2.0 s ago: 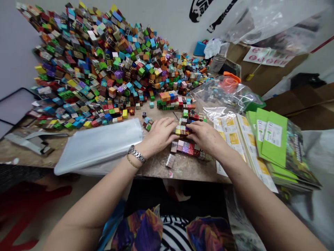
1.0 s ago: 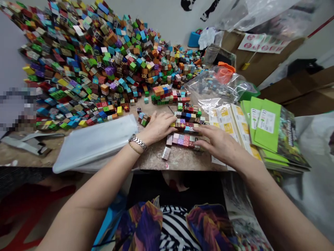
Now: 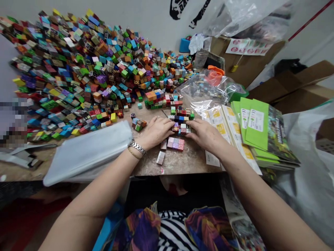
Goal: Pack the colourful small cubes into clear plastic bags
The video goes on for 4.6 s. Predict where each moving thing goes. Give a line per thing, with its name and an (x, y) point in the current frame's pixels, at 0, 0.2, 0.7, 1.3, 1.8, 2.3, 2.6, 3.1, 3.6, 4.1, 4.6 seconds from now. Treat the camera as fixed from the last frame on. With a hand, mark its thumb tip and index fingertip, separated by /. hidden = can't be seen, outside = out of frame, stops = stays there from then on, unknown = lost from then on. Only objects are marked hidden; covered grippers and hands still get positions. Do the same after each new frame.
left hand: (173, 132)/(174, 126) (173, 132)/(175, 125) (173, 132)/(175, 125) (174, 132)/(175, 124) (180, 132)/(179, 127) stops
right hand: (188, 133)/(184, 123) (192, 133)/(188, 123) (195, 132)/(191, 125) (195, 132)/(192, 122) (201, 125)/(195, 118) (202, 126)/(193, 117) (202, 125)/(194, 118) (199, 126)/(199, 120) (202, 127)/(198, 120) (199, 132)/(195, 125) (199, 131)/(195, 127)

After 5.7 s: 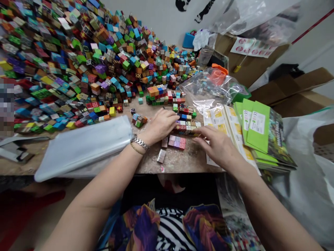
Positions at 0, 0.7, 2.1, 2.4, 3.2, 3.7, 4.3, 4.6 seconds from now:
long multicoloured cube block: (183, 128) (175, 127) (161, 128) (166, 130) (162, 130) (161, 129) (165, 130) (165, 128)
pink, purple and red cube block: (177, 142) (176, 142) (157, 123) (155, 123) (156, 122) (156, 122) (158, 124) (158, 125)
left hand: (178, 123)/(180, 120) (151, 105)/(155, 102) (148, 127)/(153, 120) (147, 127)/(154, 119) (151, 127)/(155, 118) (154, 125)/(157, 117) (156, 128)/(156, 121) (156, 129)/(156, 120)
right hand: (195, 137)/(192, 132) (176, 145)/(176, 139) (158, 126)/(159, 117) (165, 121)/(167, 124) (160, 125)/(158, 119) (160, 126)/(157, 120) (142, 115)/(147, 114) (134, 121)/(142, 119)

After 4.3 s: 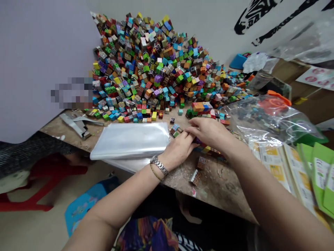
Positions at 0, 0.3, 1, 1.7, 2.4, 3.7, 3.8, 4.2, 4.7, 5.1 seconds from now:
long multicoloured cube block: (206, 149) (205, 145) (219, 149) (217, 151) (211, 148) (220, 150) (220, 150) (219, 149) (217, 148) (220, 150)
brown and pink cube piece: (201, 163) (201, 163) (201, 163) (201, 163) (201, 163) (201, 163) (202, 163) (232, 149) (225, 146) hidden
blue, green and brown cube cluster: (176, 131) (176, 131) (206, 125) (215, 140) (216, 141) hidden hidden hidden hidden hidden
left hand: (197, 144)/(198, 136) (196, 145)/(198, 135) (198, 144)/(200, 133) (198, 143)/(199, 132) (198, 141)/(201, 132) (211, 147)/(217, 139) stops
right hand: (188, 127)/(189, 126) (175, 130)/(181, 129) (204, 125)/(211, 127) (218, 141)/(216, 140) (218, 146)/(212, 140) (203, 166)/(199, 159) (205, 167)/(201, 159) (234, 156)/(232, 144) (226, 151)/(222, 145) (209, 176)/(210, 161)

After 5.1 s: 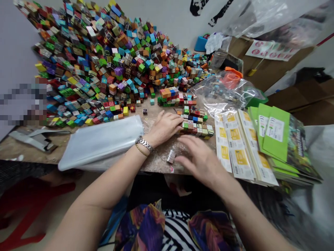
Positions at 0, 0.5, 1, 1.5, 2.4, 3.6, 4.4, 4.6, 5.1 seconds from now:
white patterned cube stick: (171, 156) (193, 139) (194, 123) (195, 124) hidden hidden hidden hidden hidden
green cube pair: (205, 116) (205, 116) (205, 116) (205, 116) hidden (207, 115) (205, 126) (202, 125) (202, 125)
left hand: (181, 126)/(184, 121) (181, 127)/(185, 120) (185, 128)/(188, 121) (188, 129)/(190, 123) (190, 128)/(195, 122) stops
right hand: (178, 153)/(177, 139) (193, 145)/(190, 131) (196, 130)/(195, 118) (200, 127)/(194, 122) (200, 118)/(195, 114) (208, 116)/(205, 115) (209, 127)/(204, 122) (203, 128)/(199, 122) (214, 122)/(207, 119)

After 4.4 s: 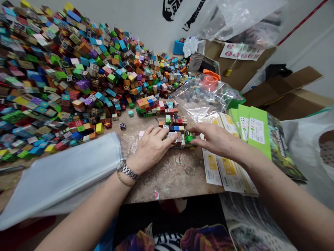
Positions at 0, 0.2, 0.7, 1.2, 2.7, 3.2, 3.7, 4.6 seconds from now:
dark brown patterned cube pair: (184, 120) (184, 120) (184, 120) (184, 120) (191, 130) (193, 135) (192, 137) (189, 138)
right hand: (192, 140)/(187, 133) (187, 141)/(182, 134) (197, 132)/(190, 128) (196, 136)/(184, 133) (196, 132)/(193, 132) (195, 137)/(196, 137) (197, 141)/(190, 135) (188, 124)/(182, 124)

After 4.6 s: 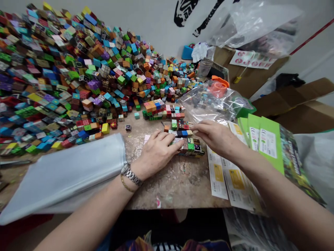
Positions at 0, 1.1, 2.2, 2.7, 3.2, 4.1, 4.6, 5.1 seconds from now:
orange and tan cube piece: (166, 128) (166, 127) (165, 128) (177, 129) (193, 130) (203, 147) (205, 151) (211, 156)
right hand: (195, 131)/(188, 130) (175, 127)/(170, 127) (169, 127)/(165, 127) (167, 128)/(166, 130) (195, 132)/(192, 130) (207, 150)/(206, 137) (211, 155)/(207, 147) (220, 155)/(212, 153)

